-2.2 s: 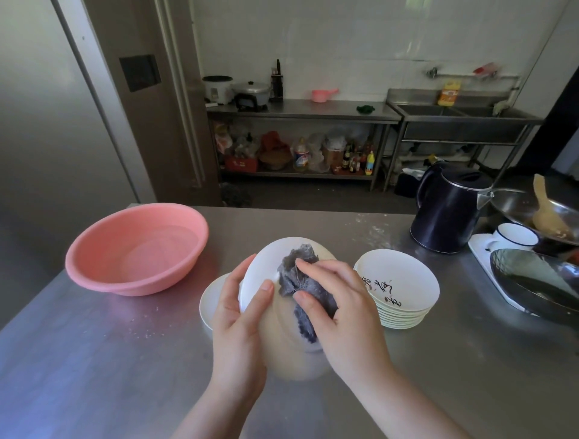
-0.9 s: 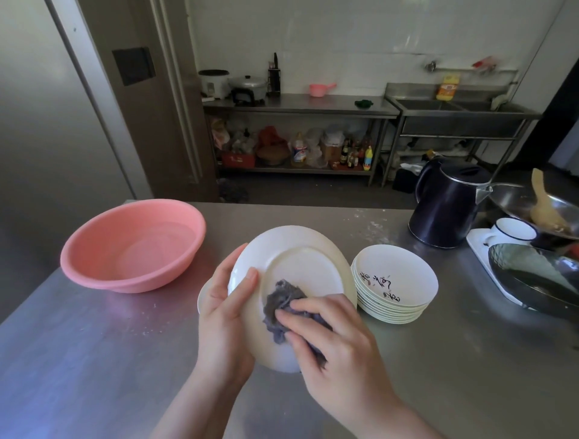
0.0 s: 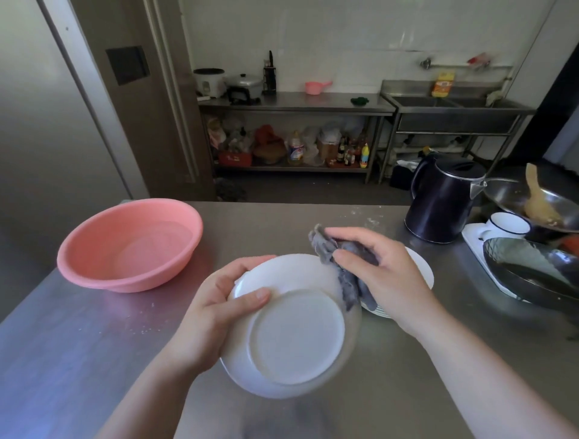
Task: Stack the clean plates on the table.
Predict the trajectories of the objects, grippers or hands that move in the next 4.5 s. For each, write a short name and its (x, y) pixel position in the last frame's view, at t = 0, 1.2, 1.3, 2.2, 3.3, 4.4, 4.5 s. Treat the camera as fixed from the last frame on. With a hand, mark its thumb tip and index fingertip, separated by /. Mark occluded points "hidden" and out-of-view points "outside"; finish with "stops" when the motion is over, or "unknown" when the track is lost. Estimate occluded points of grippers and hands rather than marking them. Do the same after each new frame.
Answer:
gray cloth: (345, 265) (323, 307) (321, 313) (368, 306) (363, 311) (266, 326) (266, 327)
white plate with calligraphy: (291, 326) (299, 317) (299, 321) (313, 291) (314, 286) stops
left hand: (271, 298)/(278, 268) (274, 296)/(275, 309) (272, 306)/(275, 312) (299, 313)/(277, 287) (310, 321)/(279, 288) (215, 320)/(203, 308) (211, 322)/(203, 307)
right hand: (335, 254)/(324, 232) (322, 307)/(322, 312) (320, 315)/(320, 318) (357, 301)/(350, 287) (349, 303)/(348, 292) (257, 321)/(254, 309) (257, 322)/(252, 311)

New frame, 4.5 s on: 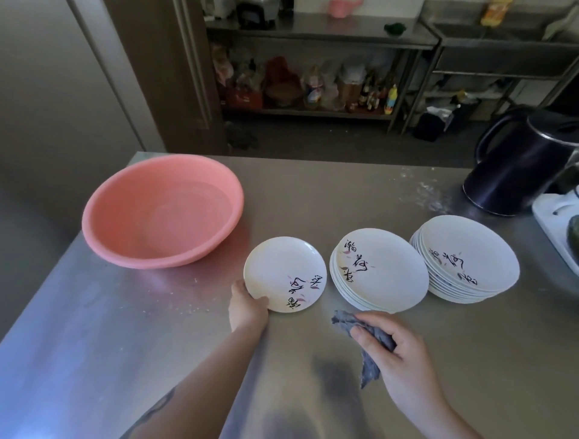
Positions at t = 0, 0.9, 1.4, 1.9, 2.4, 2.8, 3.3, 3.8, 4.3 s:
gray cloth: (365, 339) (420, 399) (432, 407) (386, 394) (367, 375) (365, 416) (388, 378) (353, 349) (381, 351)
white plate with calligraphy: (285, 274) (363, 403) (383, 411) (386, 413) (386, 409) (388, 407) (387, 408) (385, 406) (385, 397)
left hand: (263, 303)/(251, 285) (325, 434)/(318, 390) (346, 433)/(331, 388) outside/(328, 353) outside/(328, 351) outside/(327, 352) outside/(333, 352) outside/(354, 380) outside/(351, 387)
right hand: (348, 329)/(348, 320) (406, 390)/(406, 380) (417, 396)/(420, 390) (394, 392)/(380, 370) (376, 380)/(358, 360) (380, 433)/(356, 414) (400, 390)/(382, 372) (380, 359)/(351, 347) (405, 383)/(386, 358)

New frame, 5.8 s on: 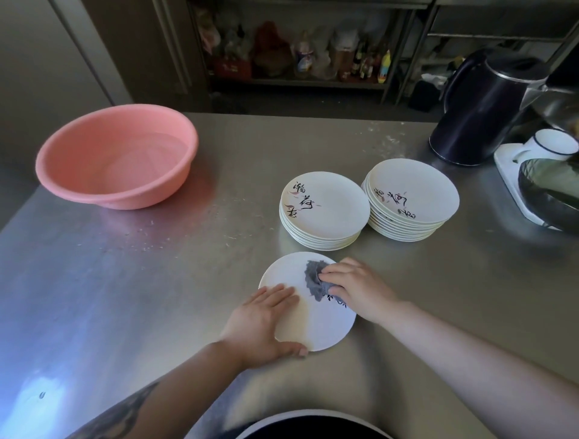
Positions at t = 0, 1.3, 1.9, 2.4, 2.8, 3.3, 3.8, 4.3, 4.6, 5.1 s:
gray cloth: (318, 280) (323, 305) (314, 322) (315, 320) (352, 250) (383, 229) (382, 156) (354, 158) (275, 174) (265, 168)
white plate with calligraphy: (308, 301) (306, 297) (307, 298) (308, 290) (308, 273) (298, 239) (282, 217) (294, 236) (306, 249) (297, 245)
left hand: (310, 354)/(297, 294) (310, 352)/(293, 297) (306, 341)/(285, 301) (310, 326)/(290, 302) (282, 282)/(288, 250) (265, 282)/(244, 218) (243, 242)/(219, 169) (270, 250)/(239, 176) (298, 242)/(271, 178) (285, 245)/(261, 175)
right hand: (332, 293)/(321, 283) (338, 310)/(324, 306) (316, 360)/(313, 326) (325, 328)/(324, 321) (336, 256)/(336, 255) (363, 205)/(345, 202) (361, 157)/(367, 150) (356, 165)/(347, 152) (280, 188)/(272, 179) (274, 181)/(263, 175)

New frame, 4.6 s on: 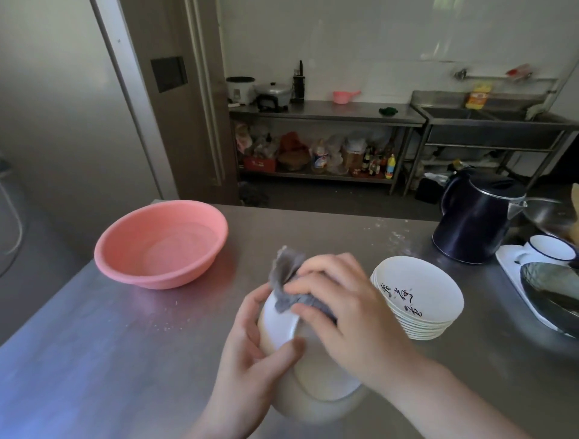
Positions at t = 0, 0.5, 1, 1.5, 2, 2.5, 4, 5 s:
gray cloth: (293, 284) (286, 278) (366, 268) (386, 260) (391, 260) (338, 298) (308, 290) (335, 286)
white plate with calligraphy: (315, 348) (308, 345) (295, 296) (317, 279) (324, 276) (300, 251) (302, 289) (299, 292)
left hand: (308, 342)/(289, 284) (298, 344)/(283, 282) (272, 300)/(249, 252) (325, 315)/(281, 237) (302, 293)/(287, 238) (295, 277)/(266, 235) (276, 303)/(263, 252) (275, 308)/(255, 252)
right hand: (296, 296)/(290, 287) (292, 289)/(284, 283) (355, 266)/(351, 257) (375, 260)/(374, 247) (381, 259)/(382, 245) (330, 303)/(329, 288) (320, 307)/(302, 283) (343, 301)/(334, 286)

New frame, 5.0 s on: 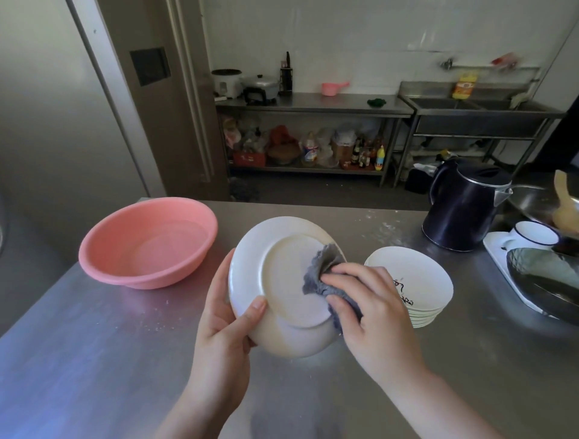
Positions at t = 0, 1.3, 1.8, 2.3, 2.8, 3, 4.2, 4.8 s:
gray cloth: (326, 279) (357, 321) (342, 287) (332, 304) (391, 292) (391, 303) (384, 300) (388, 304)
white plate with calligraphy: (289, 286) (301, 354) (307, 299) (298, 304) (304, 301) (314, 313) (328, 297) (327, 292)
left hand: (265, 304)/(243, 248) (282, 349)/(304, 317) (277, 305)/(276, 306) (278, 308)/(280, 302) (289, 332)/(277, 292) (298, 344)/(287, 303) (324, 338)/(308, 292) (327, 329)/(303, 292)
right hand: (335, 293)/(325, 278) (333, 325)/(329, 321) (351, 297)/(344, 296) (344, 317)/(336, 317) (383, 290)/(385, 281) (384, 301)/(384, 291) (378, 296)/(376, 283) (381, 302)/(380, 287)

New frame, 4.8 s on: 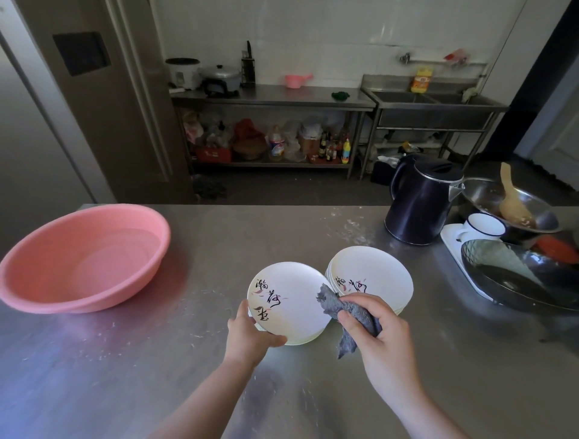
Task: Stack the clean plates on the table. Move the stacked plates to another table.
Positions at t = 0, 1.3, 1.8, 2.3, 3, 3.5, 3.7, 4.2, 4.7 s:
gray cloth: (347, 316) (286, 340) (193, 367) (192, 382) (184, 376) stops
white plate with calligraphy: (289, 300) (291, 296) (291, 296) (291, 296) (291, 296) (291, 296) (291, 296) (289, 296) (277, 351)
stack of white plates: (289, 310) (289, 310) (289, 310) (289, 310) (289, 310) (289, 310) (289, 310) (289, 302) (277, 358)
left hand: (290, 342)/(264, 303) (170, 364)/(173, 334) (120, 381)/(126, 356) (164, 360)/(173, 339) (279, 338)/(265, 299) (297, 334)/(273, 290) (281, 307)/(256, 277) (273, 312)/(262, 284) (254, 374)/(247, 333)
right hand: (339, 316)/(338, 300) (268, 344)/(268, 332) (173, 379)/(172, 363) (177, 387)/(181, 361) (312, 330)/(318, 326) (304, 331)/(324, 315) (319, 311)/(332, 321) (301, 311)/(321, 300) (292, 377)/(315, 363)

